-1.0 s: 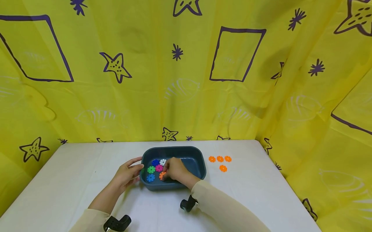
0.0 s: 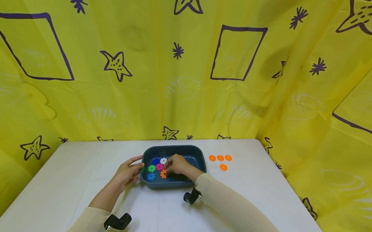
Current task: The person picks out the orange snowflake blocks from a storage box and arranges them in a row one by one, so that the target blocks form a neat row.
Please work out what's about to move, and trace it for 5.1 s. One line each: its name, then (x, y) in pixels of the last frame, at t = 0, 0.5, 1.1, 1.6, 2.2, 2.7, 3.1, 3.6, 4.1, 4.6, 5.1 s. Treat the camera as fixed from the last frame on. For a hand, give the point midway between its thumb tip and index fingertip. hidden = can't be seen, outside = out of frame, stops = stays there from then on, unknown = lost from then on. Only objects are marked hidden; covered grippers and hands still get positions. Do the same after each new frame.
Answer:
orange snowflake block: (164, 174) (164, 172) (166, 171) (169, 171) (174, 170) (178, 169) (179, 169) (181, 169) (185, 167) (190, 164) (194, 163)
right hand: (167, 173) (168, 172) (170, 171) (173, 171) (177, 169) (181, 168) (182, 168) (184, 168) (188, 167) (194, 163) (198, 162)

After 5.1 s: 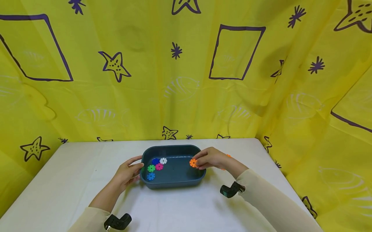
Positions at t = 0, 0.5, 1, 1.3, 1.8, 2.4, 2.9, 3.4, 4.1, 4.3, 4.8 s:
orange snowflake block: (194, 163) (200, 161) (205, 161) (207, 162) (211, 163) (213, 166) stops
right hand: (197, 162) (203, 161) (208, 161) (210, 161) (215, 162) (217, 165) stops

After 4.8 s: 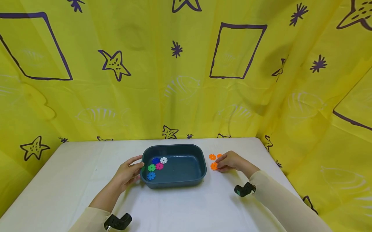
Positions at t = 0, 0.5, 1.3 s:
right hand: (219, 166) (220, 166) (218, 157)

